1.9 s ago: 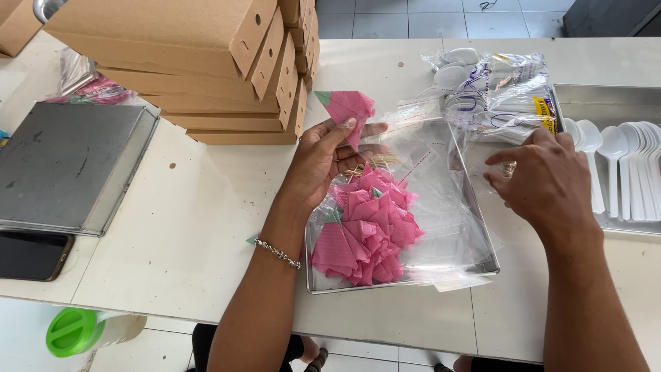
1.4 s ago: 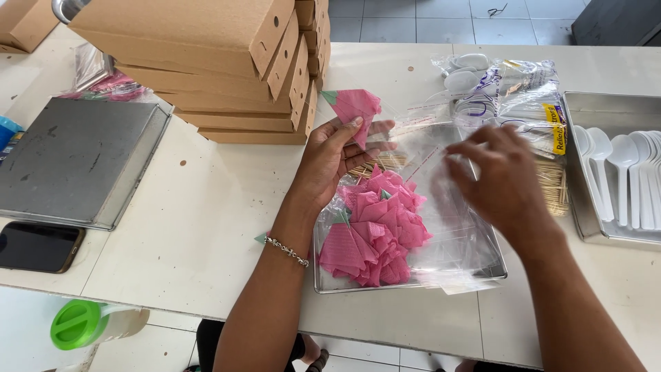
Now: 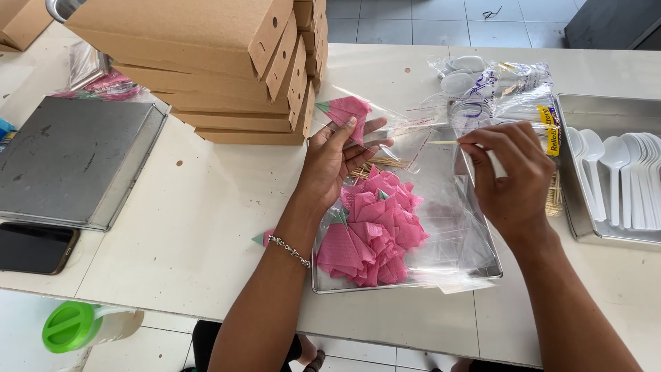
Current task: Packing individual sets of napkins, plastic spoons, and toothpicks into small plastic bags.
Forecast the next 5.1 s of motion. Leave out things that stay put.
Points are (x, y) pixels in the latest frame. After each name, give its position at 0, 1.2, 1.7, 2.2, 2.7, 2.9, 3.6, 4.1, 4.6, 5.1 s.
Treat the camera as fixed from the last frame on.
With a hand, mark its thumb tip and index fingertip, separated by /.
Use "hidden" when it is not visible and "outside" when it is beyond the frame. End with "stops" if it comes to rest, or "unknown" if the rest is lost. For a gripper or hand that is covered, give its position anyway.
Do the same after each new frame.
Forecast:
clear plastic bag with pink napkin: (356, 121) (373, 128) (373, 125) (374, 123) (369, 121) (367, 120) (375, 121) (375, 120) (381, 124) (388, 126)
wooden toothpick: (442, 143) (403, 157) (386, 150) (384, 152) (387, 145) (387, 144) (384, 144) (392, 155) (393, 160) (406, 144)
left hand: (355, 117)/(366, 125) (372, 124)/(376, 129) (377, 125)/(380, 144) (381, 129)/(381, 144) (372, 127)/(385, 125) (371, 127)/(384, 122) (377, 127)/(398, 125) (375, 125)/(393, 124) (379, 129)/(400, 130) (386, 135)/(402, 145)
right hand: (467, 137)/(462, 141) (433, 167)/(422, 165) (415, 179)/(399, 161) (410, 183)/(392, 161) (420, 176)/(404, 157) (420, 174)/(404, 162) (410, 179)/(395, 154) (431, 168)/(409, 155) (411, 167)/(413, 164) (430, 155)/(428, 150)

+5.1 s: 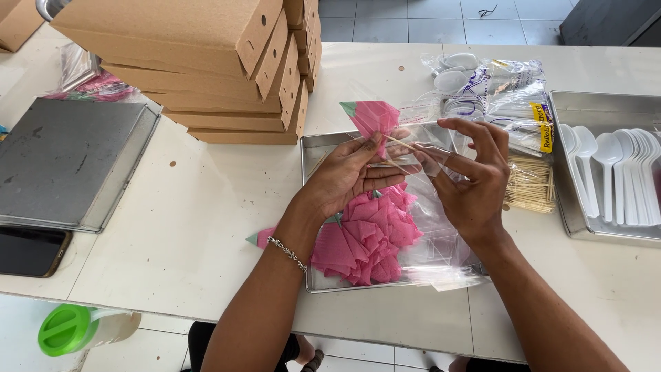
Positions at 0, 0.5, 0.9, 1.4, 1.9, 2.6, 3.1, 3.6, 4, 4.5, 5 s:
clear plastic bag with pink napkin: (380, 125) (381, 128) (372, 122) (374, 124) (372, 122) (377, 125) (379, 127) (369, 120) (362, 115) stops
wooden toothpick: (398, 143) (397, 150) (387, 149) (386, 142) (378, 137) (382, 136) (383, 136) (376, 133) stops
white plastic spoon: hidden hidden hidden hidden hidden hidden hidden hidden hidden (625, 127) (524, 120)
left hand: (378, 133)/(395, 144) (380, 133)/(395, 146) (370, 125)/(393, 130) (373, 129)/(399, 129) (372, 126)/(387, 141) (378, 130)/(402, 135) (380, 135)/(398, 139) (371, 129)/(391, 124) (365, 127)/(384, 121) stops
right hand: (422, 153)/(420, 149) (417, 154)/(419, 155) (414, 162)/(402, 153) (405, 176)/(391, 157) (406, 182)/(389, 160) (398, 187)/(387, 150) (399, 184)/(398, 157) (430, 175)/(420, 147) (599, 167)/(604, 165) (630, 155)/(628, 154) (513, 129)/(570, 88)

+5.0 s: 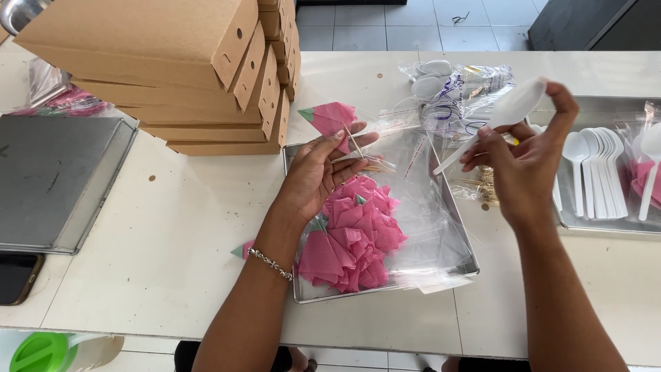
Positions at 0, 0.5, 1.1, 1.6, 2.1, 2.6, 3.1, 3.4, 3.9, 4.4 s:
clear plastic bag with pink napkin: (340, 124) (332, 124) (329, 124) (330, 124) (348, 127) (346, 129) (345, 129) (353, 130) (401, 143) (444, 144)
wooden toothpick: (353, 141) (347, 137) (347, 135) (342, 131) hidden hidden hidden hidden hidden hidden
white plastic spoon: (496, 124) (491, 125) (439, 138) (410, 140) (377, 145) (364, 134) (359, 134) (364, 139) (420, 144) (447, 134)
left hand: (344, 134)/(363, 126) (339, 131)/(357, 124) (337, 130)/(356, 127) (334, 129)/(351, 119) (353, 134)/(366, 132) (351, 137)/(365, 139) (345, 139)/(359, 139) (354, 138)/(366, 142) (361, 150)/(360, 135) (394, 177)/(386, 147)
right hand: (486, 132)/(536, 93) (509, 121)/(535, 100) (469, 130)/(489, 122) (449, 145)/(451, 139) (416, 151)/(427, 151) (410, 158)/(414, 143) (415, 153)/(408, 148) (407, 161)/(407, 148) (474, 130)/(503, 105) (428, 147)/(424, 159)

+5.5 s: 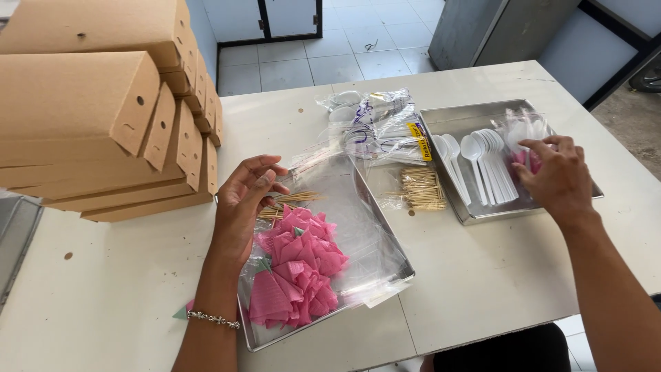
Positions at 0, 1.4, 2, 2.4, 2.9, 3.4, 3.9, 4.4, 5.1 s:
clear plastic bag: hidden (315, 178) (335, 172) (339, 171) (348, 185) (318, 161) (331, 174) (318, 167) (307, 175)
left hand: (273, 175)/(278, 162) (266, 186)/(272, 178) (313, 159)/(314, 151) (296, 131)/(299, 126) (307, 160)/(305, 129) (314, 150)/(310, 149) (336, 180)/(321, 146) (330, 163)/(321, 172) (320, 157)/(319, 164)
right hand: (517, 168)/(524, 139) (323, 202)/(326, 166) (346, 187)/(348, 161) (349, 164)/(351, 152) (313, 168)/(300, 157) (345, 131)/(327, 109) (335, 152)/(322, 146) (345, 134)/(340, 96) (343, 155)/(321, 153)

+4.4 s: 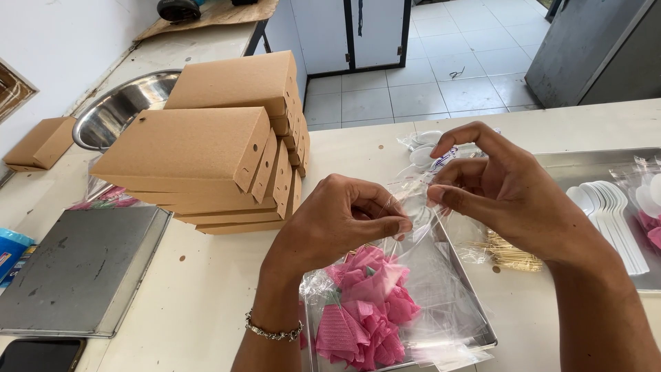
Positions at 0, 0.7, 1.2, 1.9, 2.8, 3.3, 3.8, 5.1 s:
clear plastic bag: (403, 227) (390, 232) (430, 178) (411, 208) (413, 207) (416, 212) (397, 204) (390, 193)
left hand: (416, 228)/(405, 231) (407, 220)/(403, 222) (413, 207)/(376, 121) (398, 238)/(410, 162) (390, 243)/(411, 189) (386, 251)/(400, 200) (369, 244)/(372, 204) (366, 224)/(365, 187)
right hand: (433, 198)/(431, 160) (429, 218)/(406, 211) (426, 188)/(410, 178) (427, 242)/(398, 199) (432, 242)/(395, 208) (438, 228)/(404, 221) (512, 201)/(506, 212) (355, 283)/(355, 279)

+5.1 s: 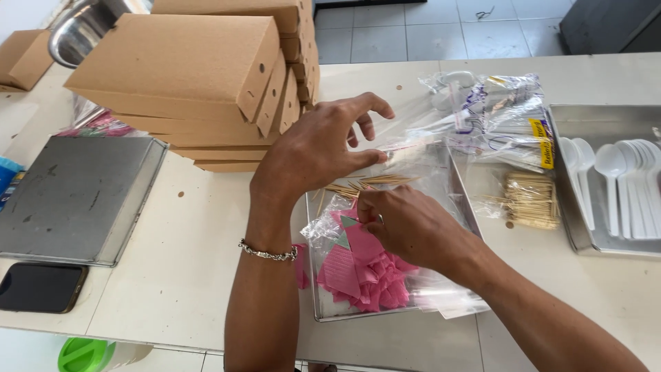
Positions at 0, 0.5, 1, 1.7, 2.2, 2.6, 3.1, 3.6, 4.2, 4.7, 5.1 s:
clear plastic bag: (418, 129) (411, 124) (416, 138) (423, 146) (431, 137) (432, 132) (410, 149) (402, 148) (398, 151) stops
folded pink napkin: (362, 236) (436, 191) (504, 145) (474, 137) (464, 123) (455, 121) (439, 130) (428, 125) (421, 129) (417, 130) (415, 128)
left hand: (387, 164)/(389, 121) (381, 158)/(386, 113) (382, 170)/(400, 125) (395, 178)/(415, 129) (411, 166)/(413, 115) (418, 158)/(417, 109) (414, 151)/(413, 136) (402, 145)/(406, 137) (403, 145)/(409, 136) (401, 142)/(406, 133) (394, 142)/(399, 132)
right hand: (365, 227)/(365, 223) (434, 180)/(419, 179) (498, 130)/(486, 130) (466, 138)/(481, 76) (478, 117)/(481, 81) (466, 112)/(470, 70) (445, 127)/(449, 89) (450, 125)/(451, 112) (437, 133)/(436, 122) (434, 131)/(428, 127) (446, 136)/(438, 125)

